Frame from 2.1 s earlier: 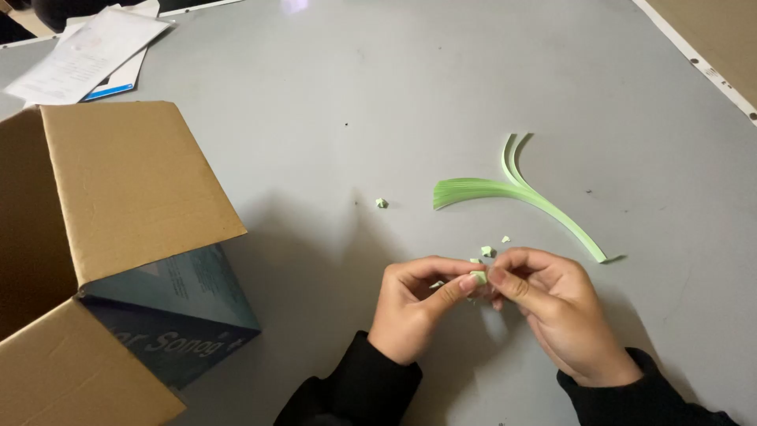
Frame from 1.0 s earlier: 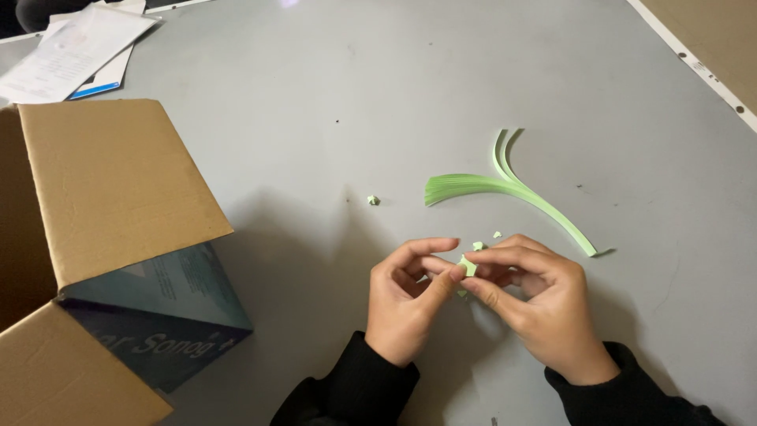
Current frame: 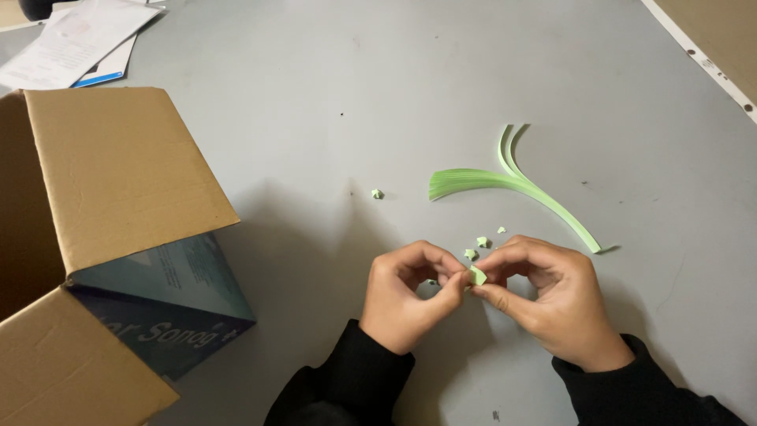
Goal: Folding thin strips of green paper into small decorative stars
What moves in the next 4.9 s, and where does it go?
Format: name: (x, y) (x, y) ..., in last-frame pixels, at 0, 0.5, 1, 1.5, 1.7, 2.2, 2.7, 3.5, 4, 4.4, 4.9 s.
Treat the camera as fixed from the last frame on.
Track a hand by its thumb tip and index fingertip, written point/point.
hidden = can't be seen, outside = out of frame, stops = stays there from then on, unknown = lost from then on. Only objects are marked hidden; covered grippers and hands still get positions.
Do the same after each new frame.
small green paper star: (477, 276) (479, 273) (480, 266) (477, 273) (480, 269) (476, 264) (480, 264) (480, 267) (479, 272) (492, 271) (488, 269)
left hand: (467, 275)/(462, 280) (470, 267)/(463, 271) (478, 273)/(467, 260) (460, 267)/(463, 255) (467, 272)/(466, 250) (465, 265)/(459, 250) (463, 260)/(465, 266) (459, 262)/(463, 271) (462, 267)/(461, 274) (464, 266)/(465, 273) (470, 268)/(472, 272)
right hand: (472, 289)/(478, 271) (474, 286)/(480, 268) (478, 281)/(481, 262) (481, 282)/(477, 266) (482, 278)/(479, 258) (478, 274)/(476, 253) (482, 275)/(479, 253) (479, 276)/(474, 256) (479, 281)/(472, 264) (499, 286)/(488, 264) (490, 285)/(489, 263)

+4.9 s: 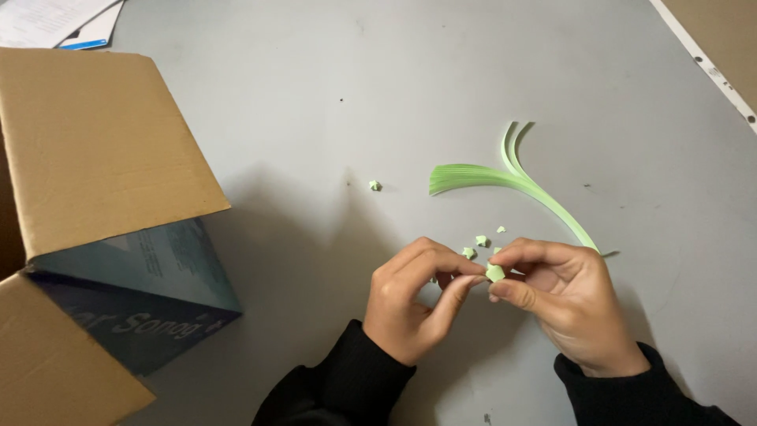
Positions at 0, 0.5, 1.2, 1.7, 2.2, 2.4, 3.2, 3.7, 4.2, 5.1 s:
small green paper star: (494, 272) (489, 275) (496, 284) (497, 281) (492, 281) (491, 282) (497, 280) (496, 283) (490, 277) (469, 313)
left hand: (477, 271)/(479, 275) (465, 274)/(474, 277) (479, 279)/(478, 283) (475, 279)/(483, 283) (471, 279)/(479, 283) (471, 282)/(477, 285) (479, 280)/(483, 285) (474, 280)/(485, 285) (469, 281)/(479, 279) (445, 266)/(452, 265)
right hand: (494, 288)/(493, 265) (487, 288)/(482, 266) (501, 298)/(490, 277) (495, 296)/(496, 275) (489, 297)/(491, 276) (489, 300)/(490, 276) (498, 296)/(500, 280) (496, 299)/(493, 279) (487, 293)/(488, 276) (589, 246)/(594, 227)

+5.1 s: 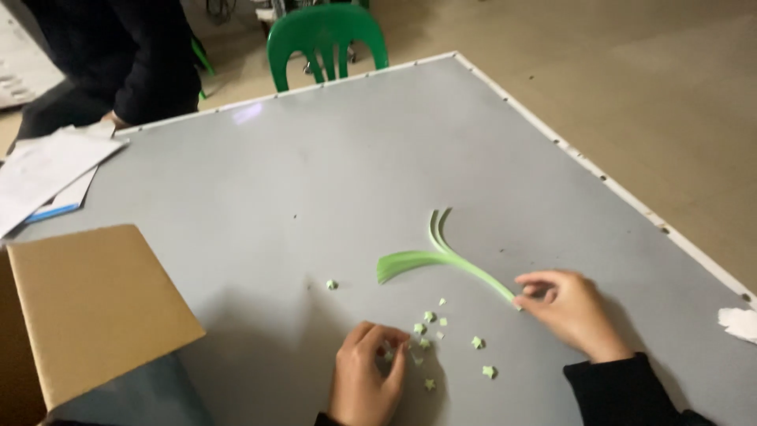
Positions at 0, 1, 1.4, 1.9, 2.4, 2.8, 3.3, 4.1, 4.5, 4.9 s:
bundle of green paper strips: (447, 258) (441, 261) (445, 277) (443, 290) (442, 292) (444, 290) (441, 281) (453, 280) stops
single green paper strip: hidden hidden hidden hidden (508, 273) (504, 236) (480, 341) (428, 361) (380, 314) (390, 320)
left hand: (401, 346)/(406, 344) (518, 291)/(525, 286) (511, 295)/(511, 288) (499, 283)/(502, 291) (500, 268)/(497, 280) (493, 239)/(490, 248) (488, 320)/(458, 320) (449, 346)/(447, 337) (416, 323)/(431, 331) (425, 328)/(433, 329)
right hand: (518, 301)/(518, 284) (513, 292)/(507, 273) (507, 304)/(504, 287) (514, 302)/(510, 285) (510, 297)/(509, 283) (516, 292)/(517, 282) (508, 282)/(498, 263) (463, 309)/(448, 320) (452, 323)/(441, 318) (460, 309)/(436, 311)

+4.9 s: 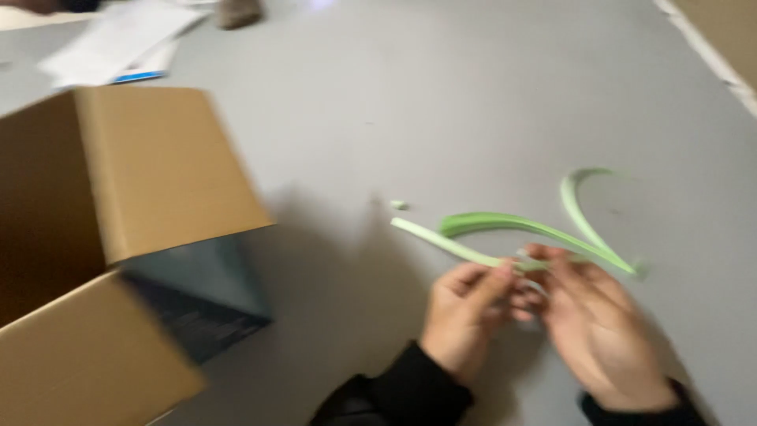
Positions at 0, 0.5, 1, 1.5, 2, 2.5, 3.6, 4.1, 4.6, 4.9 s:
single green paper strip: (467, 252) (502, 236) (513, 253) (534, 274) (553, 273) (558, 281) (569, 290) (554, 275) (550, 261) (554, 266)
left hand: (507, 270)/(516, 273) (511, 268)/(524, 276) (500, 265)/(503, 296) (510, 283)/(498, 309) (512, 269)/(508, 276) (509, 269)/(498, 267) (517, 280)/(510, 294) (524, 297)/(515, 309) stops
right hand: (560, 259)/(526, 255) (577, 273)/(571, 260) (531, 289)/(519, 275) (527, 285)/(525, 289) (529, 286)/(522, 286) (526, 286)/(528, 282) (527, 288)/(531, 282) (544, 282)/(546, 280) (537, 286)/(542, 279) (534, 283)/(541, 280)

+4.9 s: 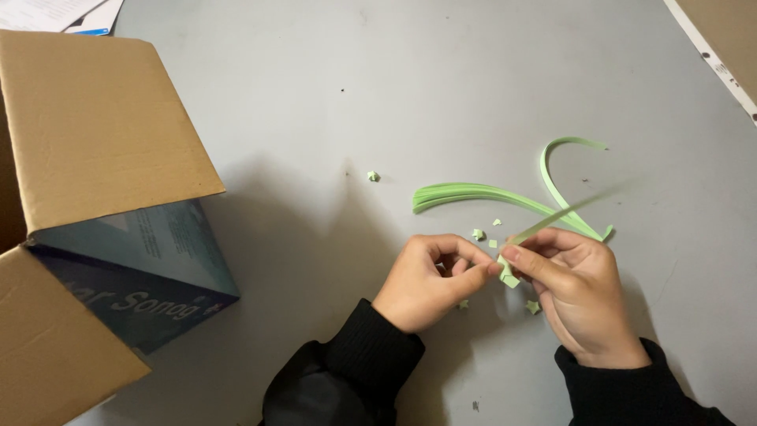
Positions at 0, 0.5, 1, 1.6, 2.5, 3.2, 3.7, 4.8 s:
single green paper strip: (526, 234) (521, 224) (490, 219) (467, 226) (476, 227) (470, 224) (464, 227) (470, 225)
left hand: (496, 267)/(489, 275) (499, 271)/(490, 281) (486, 255)/(483, 260) (478, 239)/(475, 251) (473, 265)/(486, 236) (475, 236)/(480, 249) (470, 233)/(475, 260) (482, 249)/(484, 256)
right hand: (506, 252)/(514, 249) (505, 256)/(511, 237) (505, 252)/(499, 234) (491, 263)/(483, 251) (490, 261)/(482, 247) (491, 263)/(481, 253) (486, 264)/(479, 254) (492, 264)/(486, 240)

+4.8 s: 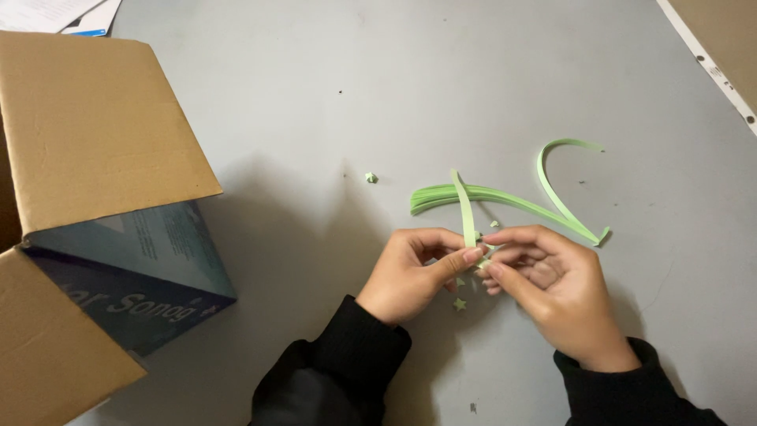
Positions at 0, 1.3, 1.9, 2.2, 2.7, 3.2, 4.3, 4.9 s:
single green paper strip: (468, 227) (481, 237) (480, 240) (489, 235) (501, 290) (498, 252) (495, 252) (499, 261)
left hand: (480, 252)/(482, 259) (488, 265)/(501, 266) (496, 277)/(498, 281) (481, 262)/(487, 257) (479, 246)/(489, 239) (490, 253)/(491, 244) (482, 242)/(487, 245) (487, 256)/(500, 264)
right hand: (490, 267)/(484, 242) (499, 270)/(496, 256) (500, 271)/(502, 266) (545, 238)/(477, 254) (489, 267)/(501, 251) (499, 257)/(499, 246) (497, 254)/(498, 248) (495, 266)/(509, 263)

